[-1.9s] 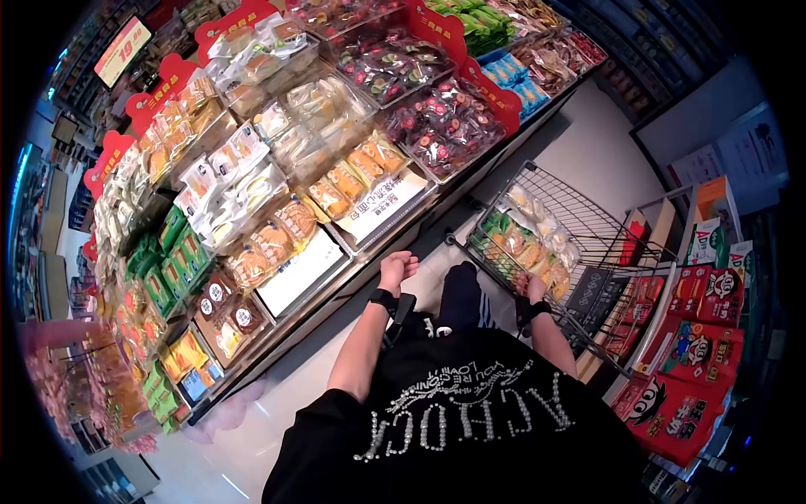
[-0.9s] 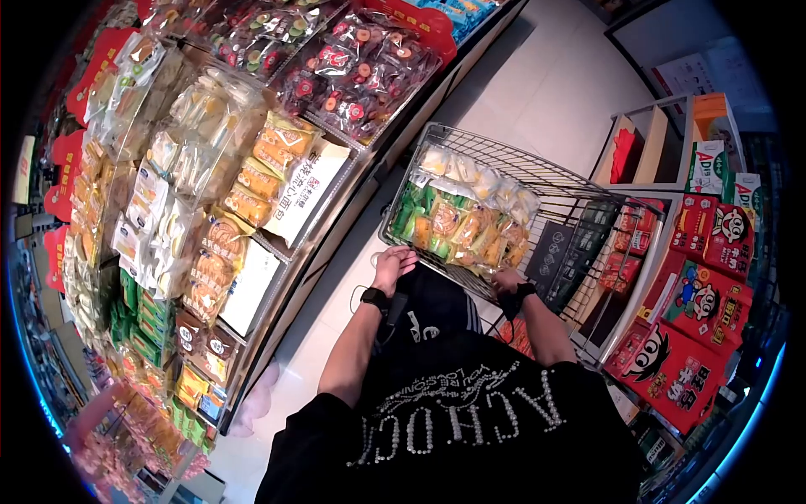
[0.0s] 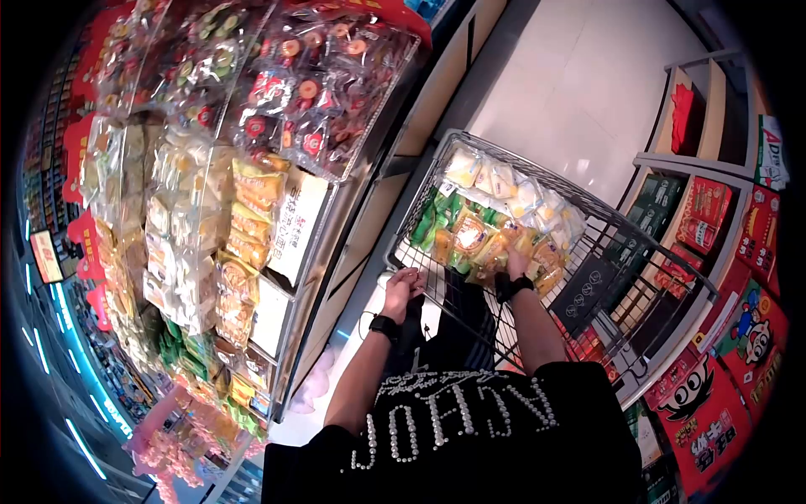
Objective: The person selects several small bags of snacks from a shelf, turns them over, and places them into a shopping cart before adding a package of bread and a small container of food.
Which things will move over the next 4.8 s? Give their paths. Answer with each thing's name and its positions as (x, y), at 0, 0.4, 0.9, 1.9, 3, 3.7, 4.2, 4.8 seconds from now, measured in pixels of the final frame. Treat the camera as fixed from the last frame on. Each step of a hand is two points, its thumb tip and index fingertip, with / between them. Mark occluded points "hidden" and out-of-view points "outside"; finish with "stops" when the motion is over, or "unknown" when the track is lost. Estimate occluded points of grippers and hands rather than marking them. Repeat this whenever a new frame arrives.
yellow wrapped bread pack: (514, 251) (400, 266) (314, 310) (270, 239) (257, 179) stops
yellow wrapped bread pack: hidden hidden hidden hidden (469, 223) (469, 223) (473, 226) (415, 235)
left hand: (412, 272)/(417, 267) (377, 288)/(380, 276) (274, 306)/(294, 300) (232, 246)/(238, 232) (323, 255)/(330, 246) (428, 223)/(433, 216) (415, 224)/(422, 218) (330, 253)/(339, 238)
right hand: (506, 243)/(517, 245) (393, 283)/(403, 261) (325, 330)/(326, 317) (277, 242)/(279, 236) (404, 238)/(398, 246) (485, 220)/(489, 216) (482, 223)/(484, 224) (449, 228)/(454, 228)

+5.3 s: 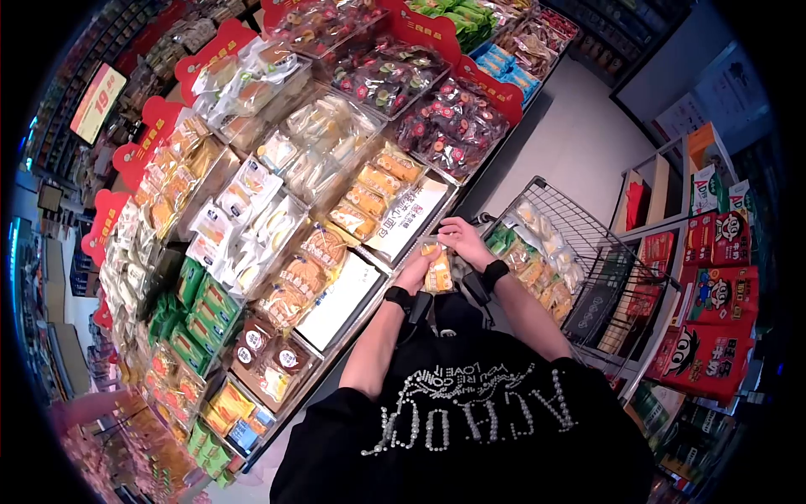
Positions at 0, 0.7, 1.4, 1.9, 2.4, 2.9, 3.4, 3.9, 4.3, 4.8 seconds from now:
yellow wrapped bread pack: (437, 268) (403, 242) (397, 233) (367, 204) stops
yellow wrapped bread pack: hidden hidden hidden hidden hidden hidden (534, 282) (525, 282) (537, 272) (485, 244)
left hand: (437, 243)/(441, 243) (377, 234)/(379, 226) (362, 231)/(366, 229) (361, 217)/(358, 207) (378, 228)/(385, 228) (486, 248)/(490, 250) (511, 251)/(508, 250) (506, 245)/(503, 245) (504, 247)/(504, 247) (474, 242)/(474, 240)
right hand: (442, 234)/(443, 224) (428, 240)/(430, 241) (423, 233)/(424, 232) (384, 212)/(386, 212) (401, 213)/(398, 219) (535, 269)/(530, 269) (540, 280)/(539, 278) (527, 272)/(532, 272) (534, 266)/(537, 268) (487, 255)/(487, 243)

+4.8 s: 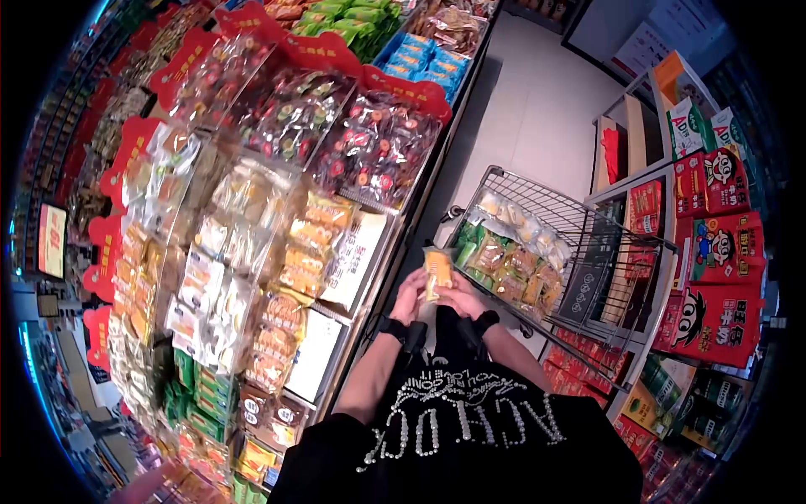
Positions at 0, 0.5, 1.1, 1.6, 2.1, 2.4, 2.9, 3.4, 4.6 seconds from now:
yellow wrapped bread pack: (437, 272) (409, 302) (406, 295) (401, 298) (396, 298) (391, 300) (312, 301) (295, 287) (295, 286)
left hand: (424, 274)/(426, 268) (383, 291)/(389, 287) (370, 292)/(383, 287) (366, 295)/(378, 291) (360, 295)/(373, 291) (354, 297)/(367, 292) (287, 297)/(292, 290) (291, 307)/(297, 302) (476, 255)/(481, 255)
right hand: (440, 285)/(440, 269) (431, 299)/(431, 290) (438, 283)/(436, 282) (434, 285)/(431, 286) (428, 286)/(426, 287) (423, 287)/(419, 287) (336, 301)/(336, 302) (320, 284)/(320, 285) (530, 296)/(536, 291)

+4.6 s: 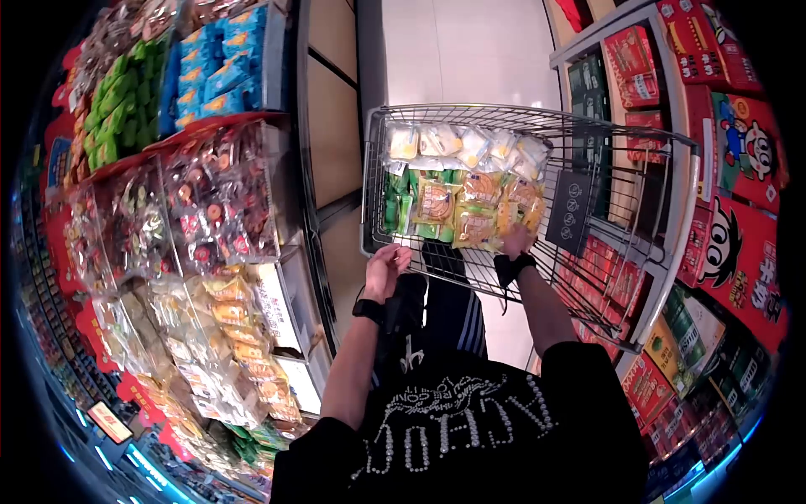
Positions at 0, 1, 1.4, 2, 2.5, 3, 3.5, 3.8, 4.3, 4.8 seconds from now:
yellow wrapped bread pack: (510, 224) (424, 222) (338, 294) (317, 323) (304, 321) (279, 290) (265, 283) stops
yellow wrapped bread pack: (533, 217) (533, 217) (533, 217) (533, 217) (533, 217) (533, 217) (533, 217) (533, 217) (536, 216) (521, 200)
left hand: (391, 247)/(400, 242) (394, 250)/(398, 243) (324, 306)/(331, 299) (290, 337)/(297, 335) (280, 336)/(286, 338) (260, 313)/(256, 299) (272, 319)/(280, 316) (346, 283)/(355, 278) (413, 236)/(416, 234) (410, 234)/(414, 232)
right hand: (503, 231)/(510, 221) (430, 208)/(428, 204) (344, 296)/(343, 281) (331, 316)/(331, 311) (318, 310)/(319, 309) (300, 287)/(300, 290) (289, 283)/(294, 276) (425, 249)/(422, 245) (525, 219)/(535, 218) (501, 205)/(504, 207)

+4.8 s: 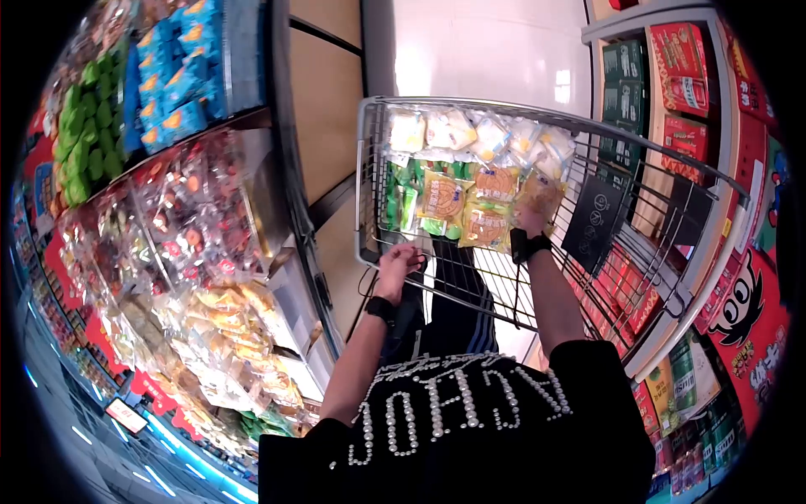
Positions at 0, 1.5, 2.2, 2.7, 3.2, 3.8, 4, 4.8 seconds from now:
yellow wrapped bread pack: (539, 199) (310, 338) (300, 362) (291, 348) (280, 350) (287, 345) (284, 341) (266, 322)
left hand: (409, 247)/(414, 243) (282, 346)/(287, 337) (265, 369)/(267, 356) (278, 363)/(278, 354) (252, 360)/(252, 354) (258, 355)/(260, 348) (259, 351)/(263, 344) (293, 360)/(300, 357)
right hand: (517, 202)/(520, 202) (331, 344)/(327, 332) (295, 376)/(290, 352) (285, 363)/(278, 345) (289, 364)/(286, 354) (294, 357)/(296, 356) (290, 356)/(292, 355) (308, 328)/(314, 324)

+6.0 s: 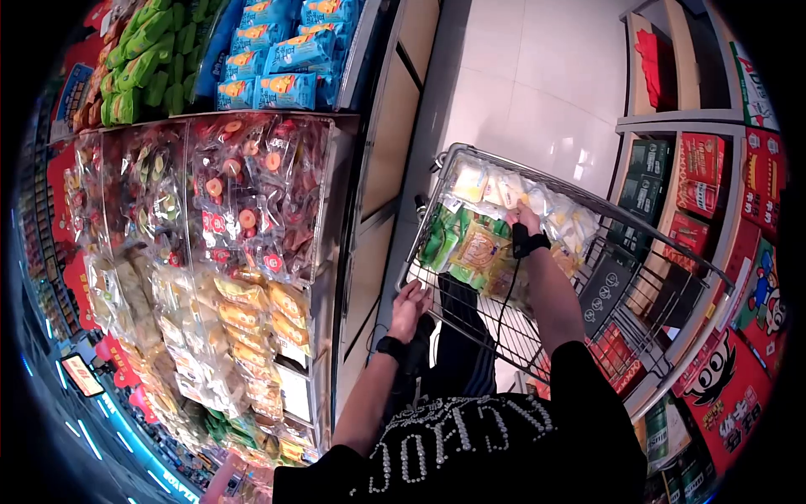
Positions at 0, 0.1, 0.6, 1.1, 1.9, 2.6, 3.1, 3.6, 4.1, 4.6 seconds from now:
white wrapped cake pack: (510, 194) (511, 193) (409, 286) (273, 379) (275, 398) (272, 396) (263, 388) (195, 375) (177, 369) (162, 357)
left hand: (420, 290)/(418, 279) (419, 290)/(419, 279) (395, 317)/(400, 302) (292, 367)/(293, 353) (265, 381)/(267, 375) (253, 375)/(256, 369) (247, 373)/(250, 368) (201, 368)/(199, 365) (191, 370)/(187, 363) (289, 352)/(292, 345)
right hand: (517, 196)/(513, 203) (516, 200)/(515, 206) (432, 290)/(433, 285) (311, 371)/(311, 367) (291, 378)/(292, 372) (290, 380)/(287, 375) (277, 369)/(277, 363) (201, 361)/(190, 349) (184, 356)/(172, 350) (319, 337)/(319, 328)

